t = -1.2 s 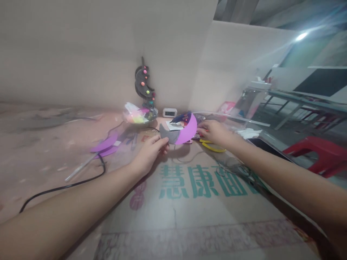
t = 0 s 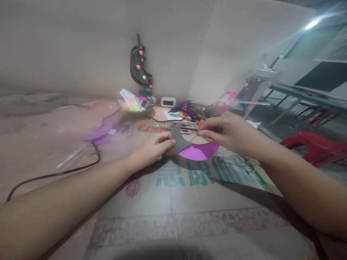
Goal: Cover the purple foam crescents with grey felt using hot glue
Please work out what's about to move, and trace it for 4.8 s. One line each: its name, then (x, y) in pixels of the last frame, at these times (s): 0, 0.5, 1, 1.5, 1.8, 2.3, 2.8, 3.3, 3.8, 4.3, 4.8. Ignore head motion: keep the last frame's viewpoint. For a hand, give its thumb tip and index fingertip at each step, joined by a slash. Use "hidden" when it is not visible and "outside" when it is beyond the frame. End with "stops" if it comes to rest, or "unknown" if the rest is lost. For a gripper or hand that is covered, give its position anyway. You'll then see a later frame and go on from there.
purple foam crescent partly wrapped in grey twine: (189, 148) (190, 150) (191, 153) (181, 146) (184, 142) stops
left hand: (176, 142)/(172, 149) (177, 143)/(172, 149) (177, 146)/(173, 152) (171, 138)/(169, 144) (175, 133)/(169, 138) (177, 143)/(180, 136) (179, 147)/(179, 140) (178, 147)/(180, 141) (176, 146)/(181, 140) (175, 147)/(180, 139) (177, 147)/(182, 141)
right hand: (199, 135)/(201, 137) (210, 140)/(211, 143) (200, 133)/(198, 134) (190, 163)/(189, 158) (196, 147)/(193, 149) (197, 144)/(194, 146) (198, 145)/(193, 148) (197, 145)/(195, 148) stops

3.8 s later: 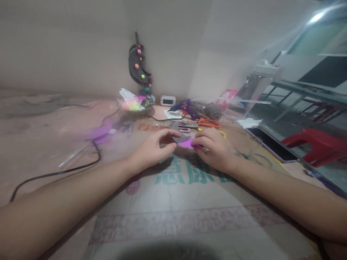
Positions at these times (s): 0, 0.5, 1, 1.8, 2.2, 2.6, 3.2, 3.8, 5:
purple foam crescent partly wrapped in grey twine: (184, 142) (184, 141) (184, 141) (184, 142) (184, 142) (181, 142) (180, 142) (181, 146) (184, 152)
left hand: (175, 144)/(180, 138) (174, 145)/(179, 137) (176, 146)/(181, 139) (174, 145)/(181, 139) (176, 145)/(181, 140) (174, 138)/(175, 135) (168, 134)/(171, 134) (169, 137)/(175, 139) (179, 147)/(181, 143)
right hand: (197, 143)/(193, 147) (195, 143)/(191, 147) (195, 144)/(192, 147) (195, 144)/(192, 148) (195, 145)/(192, 148) (189, 151)/(186, 147) (194, 132)/(186, 130) (188, 142)/(187, 142) (183, 150)/(186, 151)

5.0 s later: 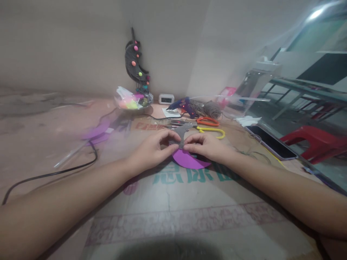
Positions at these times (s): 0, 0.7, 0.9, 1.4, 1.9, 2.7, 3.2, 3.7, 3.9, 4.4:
purple foam crescent partly wrapped in grey twine: (182, 151) (182, 144) stops
left hand: (177, 146)/(179, 142) (171, 138)/(180, 131) (171, 138)/(180, 130) (169, 137)/(179, 133) (171, 140)/(181, 132) stops
right hand: (182, 149)/(184, 150) (186, 142)/(186, 144) (186, 141)/(186, 143) (186, 143)/(187, 144) (187, 141)/(187, 143) stops

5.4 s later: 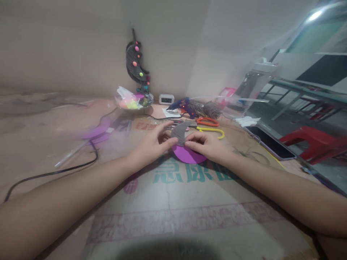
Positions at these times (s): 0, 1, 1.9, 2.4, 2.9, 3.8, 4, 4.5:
purple foam crescent partly wrapped in grey twine: (181, 147) (178, 147) (177, 147) (181, 144) (181, 143) (179, 141) stops
left hand: (177, 140)/(177, 127) (176, 136)/(170, 145) (175, 135)/(167, 144) (175, 137)/(175, 145) (176, 139)/(171, 145) (175, 137)/(169, 143) (175, 137)/(169, 144) (174, 134)/(169, 141)
right hand: (184, 144)/(185, 146) (186, 140)/(189, 143) (189, 135)/(188, 141) (183, 146)/(188, 150) (183, 143)/(182, 143) (184, 142)/(185, 143) (185, 141)/(188, 143) (194, 126)/(186, 132)

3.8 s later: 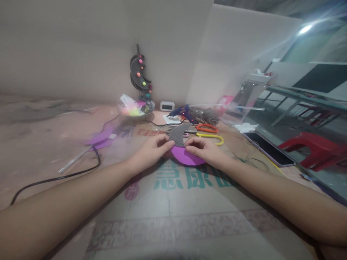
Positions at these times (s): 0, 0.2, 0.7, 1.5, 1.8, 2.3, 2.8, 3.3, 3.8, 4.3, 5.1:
purple foam crescent partly wrapped in grey twine: (179, 147) (179, 147) (179, 145) (185, 154) (184, 156) (182, 151) (178, 148) (178, 149) (174, 148) stops
blue hot glue gun: (183, 112) (183, 112) (183, 112) (183, 112) (183, 112) (183, 112) (183, 112) (183, 112) (183, 112) (186, 107) (208, 126)
left hand: (175, 143)/(170, 149) (175, 143)/(170, 150) (175, 140)/(170, 147) (179, 150)/(184, 150) (173, 153)/(180, 140) (175, 142)/(173, 152) (172, 138)/(168, 152) (173, 140)/(168, 151) (172, 137)/(166, 147) (171, 140)/(168, 137) (167, 133)/(168, 134)
right hand: (184, 148)/(185, 149) (185, 147)/(188, 149) (194, 133)/(186, 138) (184, 148)/(174, 142) (184, 152)/(174, 139) (184, 148)/(180, 138) (186, 144)/(188, 149) (200, 131)/(198, 128) (192, 117)/(194, 111) (185, 114)/(187, 112) (198, 134)/(198, 139)

